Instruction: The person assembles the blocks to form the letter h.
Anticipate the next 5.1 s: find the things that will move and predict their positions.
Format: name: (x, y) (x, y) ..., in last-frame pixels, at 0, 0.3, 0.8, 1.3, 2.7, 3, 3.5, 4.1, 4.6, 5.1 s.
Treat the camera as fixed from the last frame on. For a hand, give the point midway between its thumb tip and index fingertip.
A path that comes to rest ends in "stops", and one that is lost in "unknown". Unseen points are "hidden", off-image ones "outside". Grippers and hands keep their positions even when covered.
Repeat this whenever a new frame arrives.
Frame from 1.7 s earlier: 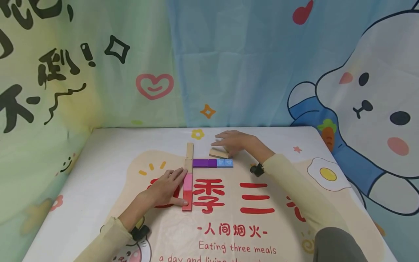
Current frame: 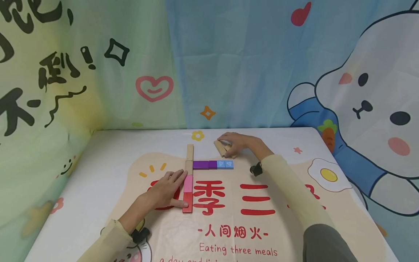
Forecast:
plain wooden block: (220, 148) (221, 147) (226, 156) (232, 179) stops
right hand: (225, 147) (226, 146) (231, 155) (236, 177) (235, 179) (236, 179) (236, 178) (241, 156) (239, 150) (238, 150)

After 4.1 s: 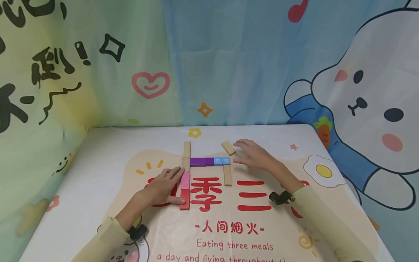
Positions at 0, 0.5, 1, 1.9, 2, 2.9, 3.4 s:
plain wooden block: (228, 148) (228, 148) (229, 147) (230, 147) (232, 146) (232, 194) (228, 196)
right hand: (238, 153) (236, 148) (235, 147) (235, 147) (236, 146) (236, 191) (233, 194)

